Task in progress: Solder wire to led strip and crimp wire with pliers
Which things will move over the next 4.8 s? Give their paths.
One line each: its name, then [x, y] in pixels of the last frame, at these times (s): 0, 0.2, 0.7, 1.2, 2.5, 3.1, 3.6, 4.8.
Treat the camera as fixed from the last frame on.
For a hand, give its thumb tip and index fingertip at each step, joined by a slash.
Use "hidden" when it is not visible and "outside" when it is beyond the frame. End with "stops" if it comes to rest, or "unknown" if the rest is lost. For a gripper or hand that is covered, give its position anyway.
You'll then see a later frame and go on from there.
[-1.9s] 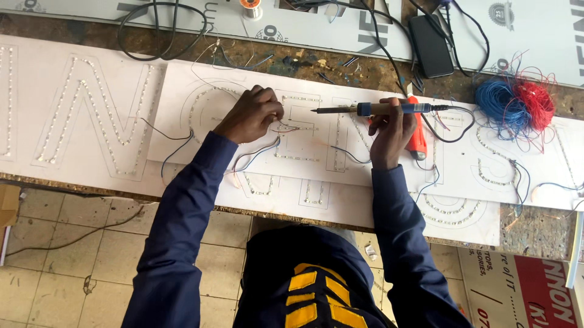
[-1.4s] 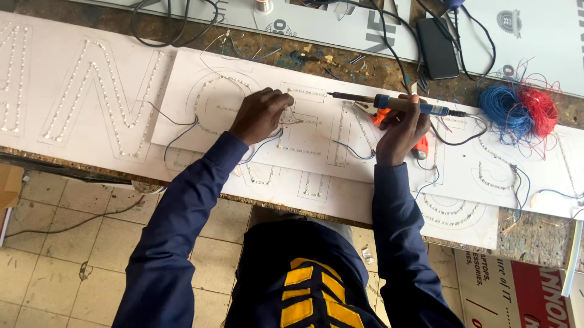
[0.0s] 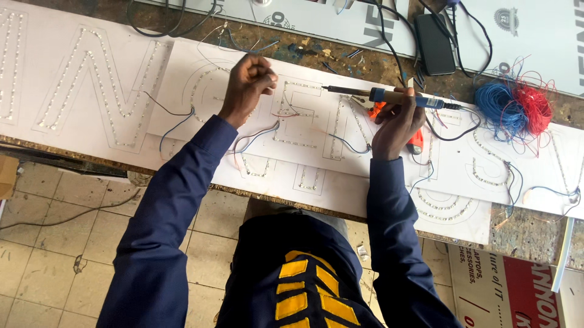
blue-handled soldering iron: [388, 97] [387, 97] [381, 98] [380, 98] [355, 90] [352, 90] [348, 89] [344, 91]
left hand: [275, 77]/[268, 68] [268, 99]/[271, 96] [293, 104]/[295, 101] [294, 103]/[297, 102] [284, 108]/[285, 103] stops
right hand: [412, 92]/[393, 94] [412, 91]/[394, 91] [403, 90]/[387, 91] [402, 90]/[387, 91] [373, 78]/[361, 83] [371, 78]/[358, 83] [364, 78]/[352, 84] [357, 81]/[347, 86]

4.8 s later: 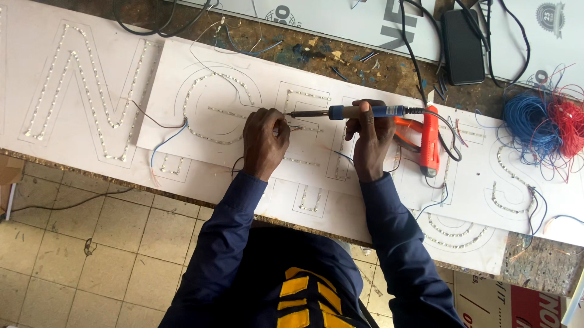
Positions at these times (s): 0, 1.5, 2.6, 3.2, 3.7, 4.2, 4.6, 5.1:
right hand: [365, 103]/[354, 104] [373, 103]/[359, 103] [377, 103]/[362, 103] [376, 103]/[362, 103] [368, 103]/[356, 105] stops

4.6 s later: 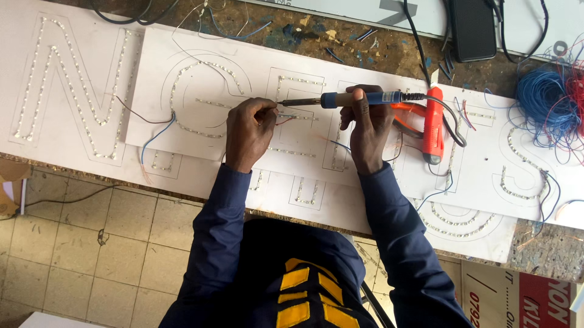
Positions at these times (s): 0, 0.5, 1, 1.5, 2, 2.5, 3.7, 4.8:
blue-handled soldering iron: [340, 99] [341, 99] [341, 99] [341, 100] [341, 100] [343, 99] [351, 99] [365, 94]
left hand: [273, 111]/[276, 107] [272, 110]/[275, 108] [272, 109]/[275, 108] [272, 110]/[275, 107] [270, 111]/[275, 109] [271, 110]/[274, 108] [265, 108]/[270, 102] [272, 113]/[265, 90]
right hand: [360, 90]/[347, 91] [360, 90]/[347, 90] [359, 90]/[347, 91] [362, 90]/[348, 91] [362, 91]/[349, 91] [365, 91]/[351, 90] [372, 92]/[358, 91] [388, 88]/[377, 87]

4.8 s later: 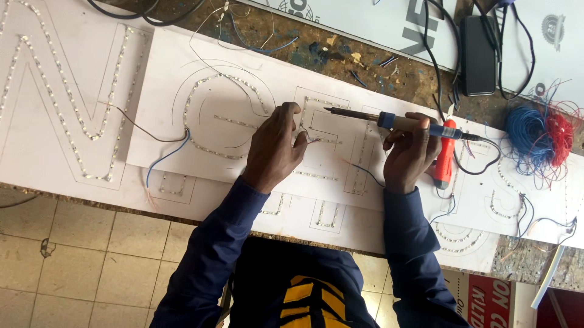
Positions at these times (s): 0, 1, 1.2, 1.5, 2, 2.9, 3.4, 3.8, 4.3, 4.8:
blue-handled soldering iron: [399, 123] [405, 127] [408, 129] [408, 130] [408, 132] [410, 132] [408, 132] [418, 132] stops
short thin red wire: [312, 140] [309, 150] [305, 149] [305, 147] [309, 144] [311, 152] [311, 149] [320, 154] [326, 156] [319, 150]
left hand: [301, 134]/[298, 111] [286, 144]/[297, 139] [283, 155]/[293, 148] [289, 147]/[293, 148] [293, 137]/[294, 137] [296, 148]/[298, 152] [294, 146]/[297, 148] [312, 142]/[317, 142] [323, 143]/[325, 142] [309, 147]/[309, 143]
right hand: [426, 122]/[409, 117] [437, 126]/[414, 118] [439, 127]/[416, 119] [439, 129]/[416, 120] [440, 130]/[417, 121] [442, 129]/[417, 120] [440, 129]/[418, 122] [448, 131]/[430, 122] [443, 130]/[422, 123] [446, 129]/[423, 123]

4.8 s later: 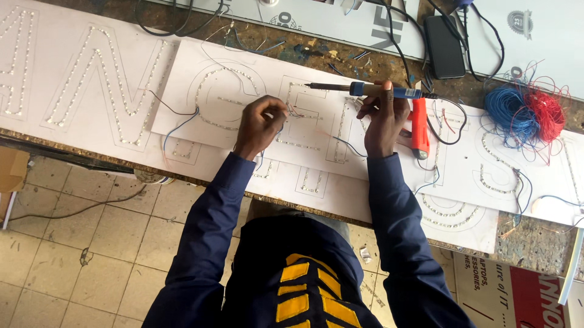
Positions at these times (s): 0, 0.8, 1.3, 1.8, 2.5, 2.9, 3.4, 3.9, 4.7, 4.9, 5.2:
blue-handled soldering iron: [368, 89] [364, 91] [358, 93] [356, 91] [352, 93] [350, 92] [349, 94] stops
right hand: [390, 81]/[377, 83] [385, 82]/[371, 84] [378, 84]/[365, 85] [376, 83]/[362, 85] [370, 83]/[357, 87] [369, 84]/[357, 87] [366, 85]/[355, 88] [364, 87]/[353, 90] stops

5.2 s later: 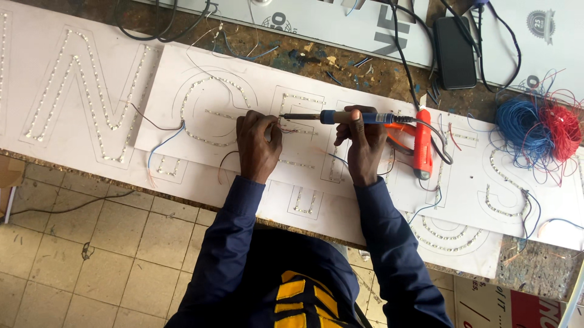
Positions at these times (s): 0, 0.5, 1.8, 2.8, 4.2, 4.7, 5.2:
blue-handled soldering iron: [339, 117] [338, 119] [338, 117] [341, 117] [348, 116] [366, 104] [396, 81]
right hand: [356, 111]/[346, 111] [354, 112]/[344, 110] [354, 113]/[344, 110] [358, 114]/[348, 110] [367, 112]/[354, 109] [381, 108]/[376, 98] [415, 77]/[414, 73]

